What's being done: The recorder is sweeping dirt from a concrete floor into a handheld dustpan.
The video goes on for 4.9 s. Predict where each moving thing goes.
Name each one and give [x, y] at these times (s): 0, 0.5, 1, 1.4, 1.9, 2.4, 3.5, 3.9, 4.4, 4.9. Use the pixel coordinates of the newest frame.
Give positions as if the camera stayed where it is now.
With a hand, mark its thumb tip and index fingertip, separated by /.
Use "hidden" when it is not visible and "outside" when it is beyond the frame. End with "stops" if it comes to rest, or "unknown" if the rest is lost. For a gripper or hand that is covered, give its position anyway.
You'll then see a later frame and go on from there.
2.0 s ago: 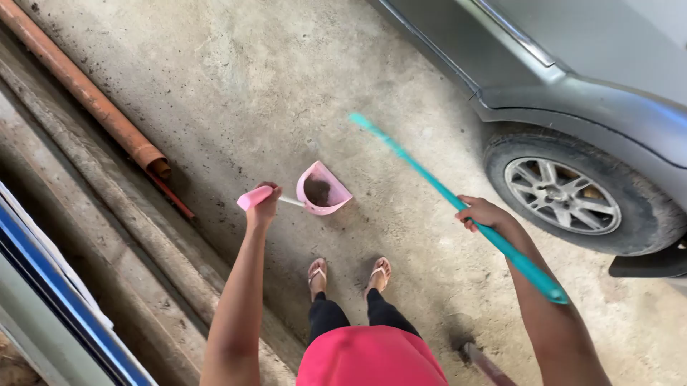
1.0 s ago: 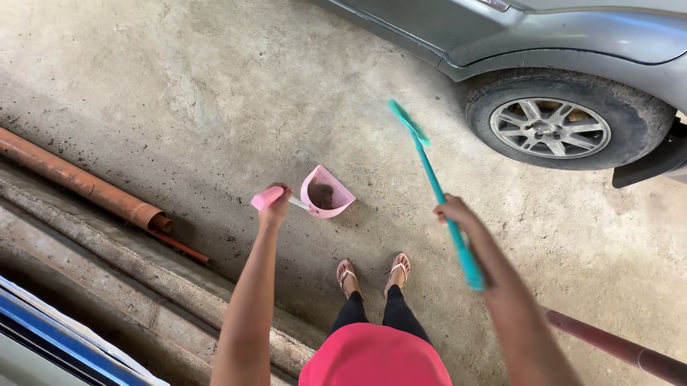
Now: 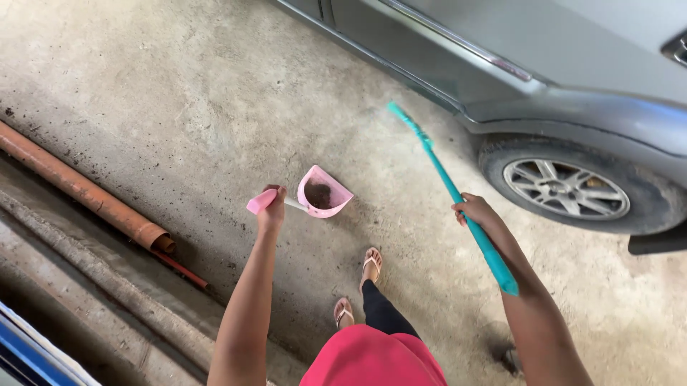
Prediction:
pink long-handled dustpan: [319, 195] [315, 172] [309, 159] [298, 157] [284, 159] [283, 161] [284, 156] [283, 155] [283, 123] [285, 106]
teal plastic broom: [447, 182] [386, 187] [428, 142] [363, 180] [410, 145] [374, 174] [399, 149] [351, 183] [405, 120] [363, 125]
left hand: [284, 188]/[282, 191] [282, 160]/[281, 165] [274, 148]/[272, 151] [261, 142]/[261, 145] [251, 140]/[250, 144] [250, 142]/[249, 144] [257, 138]/[254, 141] [257, 136]/[255, 139] [251, 110]/[249, 114] [254, 92]/[252, 95]
right hand: [452, 207]/[456, 197] [408, 210]/[402, 200] [433, 167]/[433, 160] [380, 198]/[377, 189] [407, 169]/[412, 162] [391, 190]/[385, 181] [400, 177]/[405, 169] [369, 196]/[364, 191] [409, 141]/[411, 134] [379, 143]/[378, 134]

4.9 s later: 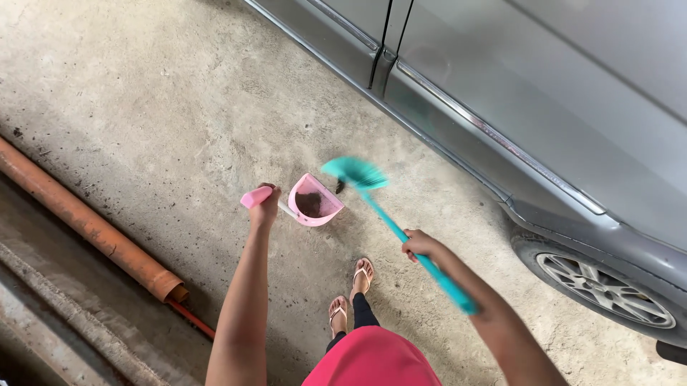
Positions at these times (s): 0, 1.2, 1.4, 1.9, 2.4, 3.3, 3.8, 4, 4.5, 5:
pink long-handled dustpan: [310, 204] [305, 203] [296, 207] [287, 207] [291, 208] [275, 218] [277, 208] [282, 196] [292, 163] [295, 163]
teal plastic broom: [390, 222] [427, 200] [436, 188] [372, 232] [392, 210] [385, 209] [387, 210] [402, 185] [382, 174] [408, 146]
left hand: [278, 189]/[275, 190] [263, 196]/[261, 199] [249, 201]/[247, 203] [252, 198]/[249, 201] [260, 198]/[258, 199] [240, 207]/[237, 209] [242, 197]/[240, 202] [245, 188]/[243, 191] [267, 156]/[265, 159] [266, 154]/[263, 157]
right hand: [406, 248]/[405, 232] [443, 225]/[438, 204] [433, 209]/[435, 206] [390, 252]/[383, 233] [393, 238]/[397, 219] [382, 237]/[388, 225] [404, 229]/[397, 217] [410, 207]/[407, 201] [388, 200]/[389, 197] [419, 168]/[415, 151]

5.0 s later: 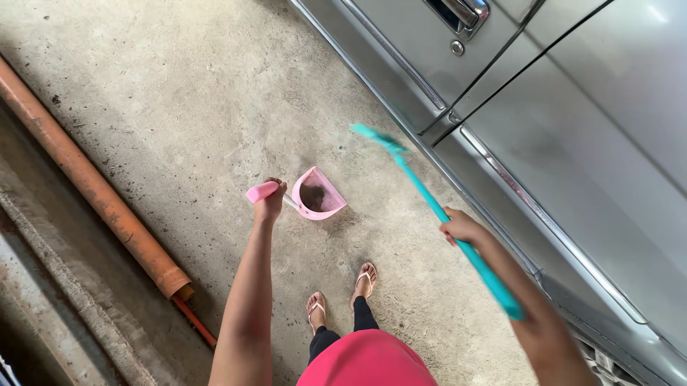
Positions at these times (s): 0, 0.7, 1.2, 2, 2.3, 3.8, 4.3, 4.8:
pink long-handled dustpan: [313, 197] [307, 191] [298, 197] [294, 196] [294, 199] [276, 202] [288, 174] [302, 158]
teal plastic broom: [433, 204] [426, 191] [374, 216] [363, 225] [409, 216] [348, 226] [397, 156] [385, 164]
left hand: [286, 183]/[282, 185] [269, 182]/[266, 185] [263, 186]/[261, 189] [259, 184]/[256, 187] [260, 188]/[258, 189] [241, 186]/[238, 188] [242, 170]/[241, 173] [276, 154]/[273, 158]
right hand: [440, 230]/[439, 210] [443, 214]/[438, 193] [389, 242]/[382, 229] [378, 251]/[376, 236] [423, 241]/[419, 220] [362, 241]/[357, 233] [402, 180]/[402, 178] [402, 181]/[402, 176]

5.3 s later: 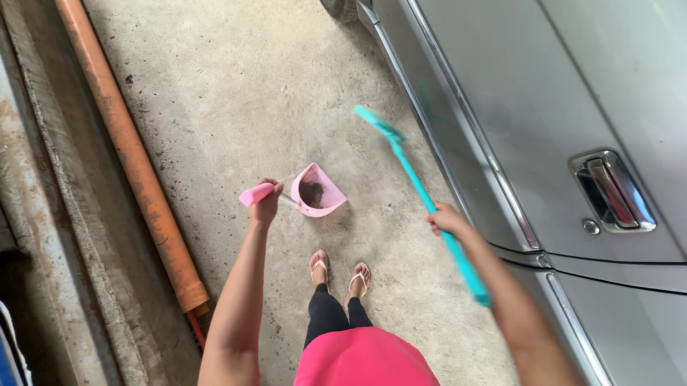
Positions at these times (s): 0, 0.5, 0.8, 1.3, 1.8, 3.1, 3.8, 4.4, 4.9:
pink long-handled dustpan: [313, 194] [328, 174] [343, 161] [345, 149] [344, 146] [327, 157] [325, 146] [334, 131] [330, 141]
teal plastic broom: [422, 193] [409, 213] [433, 209] [410, 206] [400, 201] [427, 180] [407, 180] [419, 144] [433, 141]
left hand: [282, 184]/[280, 186] [303, 155]/[300, 158] [320, 146]/[317, 146] [330, 128]/[327, 128] [328, 122]/[322, 116] [307, 136]/[304, 138] [304, 123]/[300, 125] [316, 123]/[313, 126] [312, 127]/[308, 131]
right hand: [428, 219]/[423, 207] [423, 237]/[415, 228] [428, 238]/[437, 217] [415, 230]/[414, 216] [393, 222]/[398, 215] [429, 206]/[430, 186] [422, 203]/[419, 187] [410, 168]/[417, 157] [449, 163]/[442, 144]

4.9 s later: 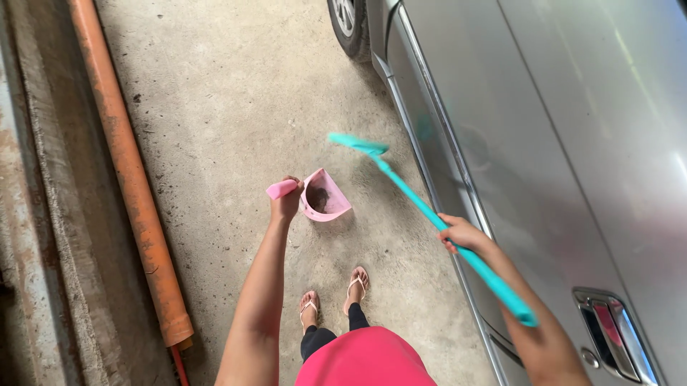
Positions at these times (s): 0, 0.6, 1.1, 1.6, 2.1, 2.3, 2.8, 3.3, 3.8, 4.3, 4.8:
pink long-handled dustpan: [320, 199] [313, 191] [301, 192] [301, 205] [301, 213] [303, 216] [297, 220] [252, 242] [224, 274] [202, 284] [177, 296]
teal plastic broom: [426, 211] [414, 211] [369, 203] [413, 232] [391, 261] [405, 250] [395, 260] [377, 202] [335, 239] [309, 215] [280, 226]
left hand: [303, 183]/[299, 186] [293, 178]/[288, 181] [272, 181]/[269, 184] [280, 188]/[276, 190] [285, 193]/[282, 194] [289, 199]/[286, 200] [279, 209]/[276, 210] [210, 239]/[208, 242] [185, 272]/[183, 275] [159, 295]/[157, 298] [135, 309]/[135, 313]
right hand: [438, 238]/[435, 214] [437, 233]/[425, 212] [383, 223]/[381, 215] [412, 258]/[418, 240] [407, 289]/[402, 266] [411, 282]/[411, 255] [409, 283]/[404, 261] [376, 226]/[380, 219] [360, 257]/[349, 237] [321, 236]/[324, 233] [301, 242]/[294, 223]

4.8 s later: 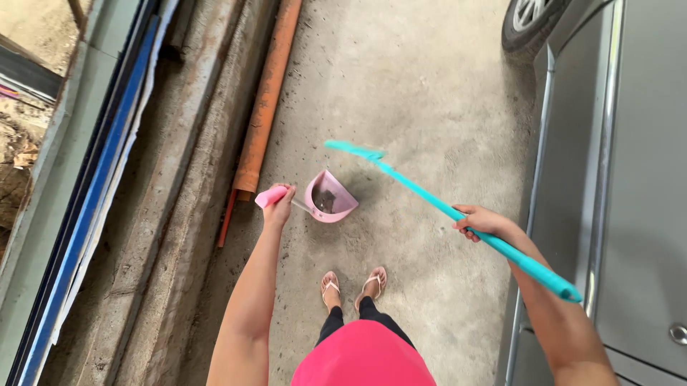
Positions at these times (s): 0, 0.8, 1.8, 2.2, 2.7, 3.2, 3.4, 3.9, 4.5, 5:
pink long-handled dustpan: [325, 200] [316, 205] [299, 209] [287, 211] [294, 221] [289, 216] [286, 205] [279, 197] [280, 198] [304, 200]
teal plastic broom: [439, 205] [429, 211] [407, 183] [380, 209] [384, 190] [408, 191] [397, 169] [378, 200] [352, 215] [422, 230]
left hand: [295, 188]/[291, 191] [287, 191]/[284, 194] [272, 193]/[270, 196] [262, 206]/[260, 207] [272, 214]/[270, 218] [263, 206]/[261, 211] [260, 198]/[258, 203] [254, 185]/[252, 188] [262, 182]/[257, 188] [288, 189]/[283, 192]
right hand: [454, 228]/[448, 211] [442, 231]/[436, 211] [412, 206]/[413, 200] [406, 223]/[396, 218] [395, 213]/[394, 207] [423, 207]/[414, 197] [406, 189]/[406, 188] [397, 214]/[388, 209] [373, 233]/[373, 231] [425, 255]/[423, 248]

